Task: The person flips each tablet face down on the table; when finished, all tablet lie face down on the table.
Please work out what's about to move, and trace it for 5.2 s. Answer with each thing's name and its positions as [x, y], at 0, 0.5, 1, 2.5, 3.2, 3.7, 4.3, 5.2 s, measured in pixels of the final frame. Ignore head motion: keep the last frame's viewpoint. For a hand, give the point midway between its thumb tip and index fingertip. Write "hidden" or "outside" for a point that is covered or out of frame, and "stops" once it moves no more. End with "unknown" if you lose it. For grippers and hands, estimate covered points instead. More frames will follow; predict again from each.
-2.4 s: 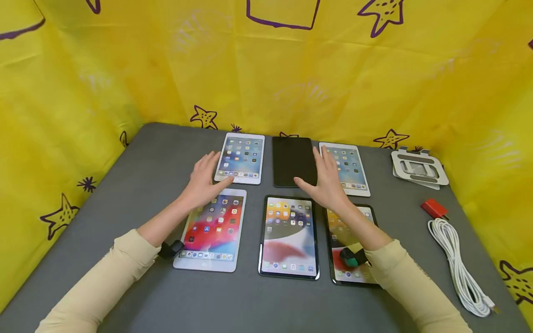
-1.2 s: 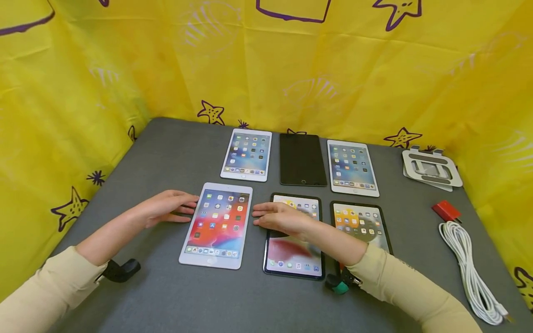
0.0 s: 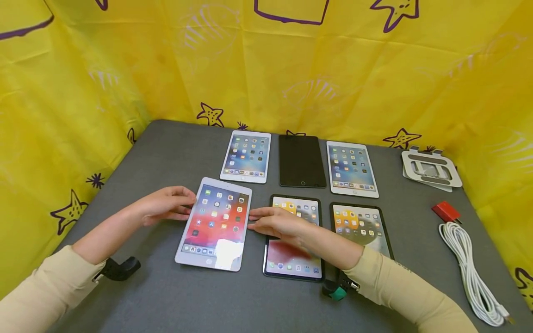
pale gold tablet with white bezel and red wallpaper: [215, 222] [218, 218] [224, 216] [240, 214] [251, 214] [248, 222] [237, 225] [233, 224]
left hand: [191, 201] [199, 190] [212, 187] [236, 240] [248, 255] [257, 261] [254, 267] [252, 266]
right hand: [248, 220] [244, 221] [241, 222] [236, 166] [248, 169] [258, 178] [256, 191] [253, 192]

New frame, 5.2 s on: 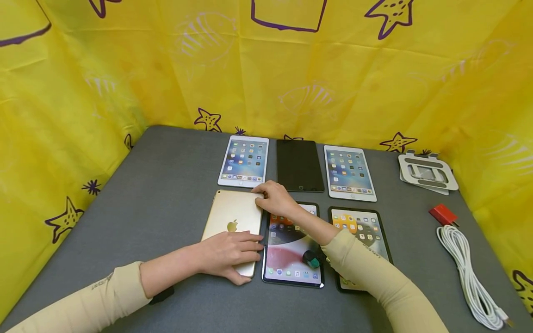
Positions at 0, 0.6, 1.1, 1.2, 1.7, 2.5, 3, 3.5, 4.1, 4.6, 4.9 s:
silver tablet with black bezel: [293, 241] [293, 241] [293, 241] [293, 241] [293, 241] [293, 241] [294, 240] [291, 235] [290, 232] stops
left hand: [251, 272] [251, 273] [252, 270] [257, 258] [266, 206] [260, 215] [259, 214] [269, 209] [276, 201] [282, 200] [286, 200]
right hand: [251, 197] [252, 198] [252, 197] [254, 191] [302, 191] [321, 221] [322, 222] [311, 225] [300, 224] [288, 223] [289, 200]

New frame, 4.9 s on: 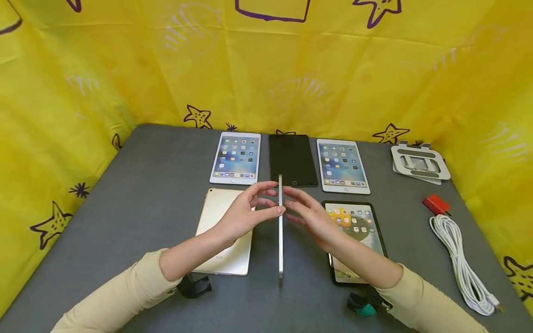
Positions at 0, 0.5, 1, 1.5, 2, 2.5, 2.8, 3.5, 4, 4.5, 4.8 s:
silver tablet with black bezel: [281, 227] [284, 227] [290, 227] [296, 227] [298, 230] [291, 233] stops
left hand: [277, 197] [278, 197] [297, 275] [312, 280] [323, 282] [319, 282] [321, 279] [320, 278] [320, 279] [334, 241] [336, 229]
right hand: [281, 196] [277, 181] [286, 181] [296, 182] [310, 185] [311, 195] [312, 195] [308, 199] [310, 200] [336, 188] [359, 201]

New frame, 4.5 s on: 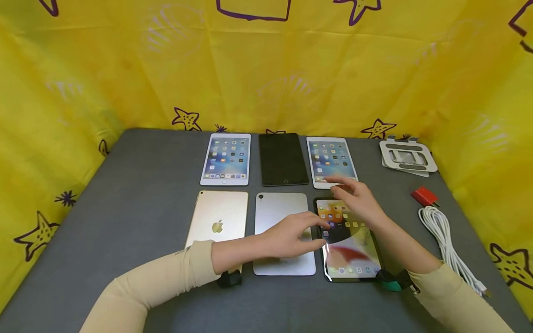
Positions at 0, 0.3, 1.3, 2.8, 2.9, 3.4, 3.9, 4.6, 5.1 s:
gray tablet with black bezel: [347, 238] [347, 238] [348, 238] [342, 226] [341, 225] [344, 222] [347, 222] stops
left hand: [325, 237] [327, 225] [319, 223] [327, 210] [329, 207] [336, 198] [339, 195] [345, 197] [364, 229]
right hand: [326, 184] [349, 196] [367, 216] [349, 215] [345, 215] [338, 213] [341, 198] [335, 175] [341, 177]

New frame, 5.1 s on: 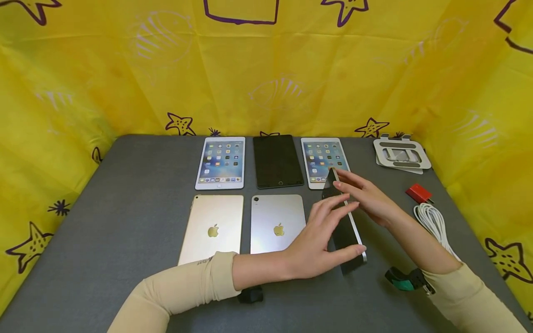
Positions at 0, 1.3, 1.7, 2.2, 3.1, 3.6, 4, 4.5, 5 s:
gray tablet with black bezel: [344, 222] [354, 222] [353, 224] [351, 228] [349, 233] stops
left hand: [358, 229] [371, 262] [369, 263] [342, 258] [339, 262] [262, 171] [175, 154] [182, 161] [179, 163]
right hand: [335, 177] [356, 179] [364, 185] [367, 196] [359, 205] [289, 160] [256, 158] [237, 166] [233, 167]

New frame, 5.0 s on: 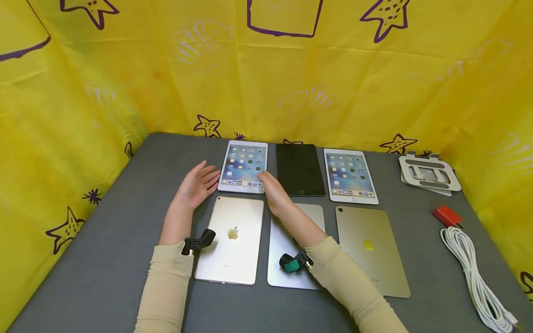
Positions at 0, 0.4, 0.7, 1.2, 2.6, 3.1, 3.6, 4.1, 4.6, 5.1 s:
gold tablet with white bezel and blue wallpaper: [244, 166] [243, 163] [243, 158] [248, 156] [259, 156] [264, 157] [265, 159] [255, 164] [246, 166] [247, 166]
left hand: [205, 164] [214, 161] [222, 153] [234, 149] [253, 149] [256, 164] [248, 169] [234, 167] [219, 162] unknown
right hand: [257, 172] [255, 173] [251, 174] [250, 174] [253, 138] [263, 138] [273, 145] [270, 159] [264, 169] [260, 175]

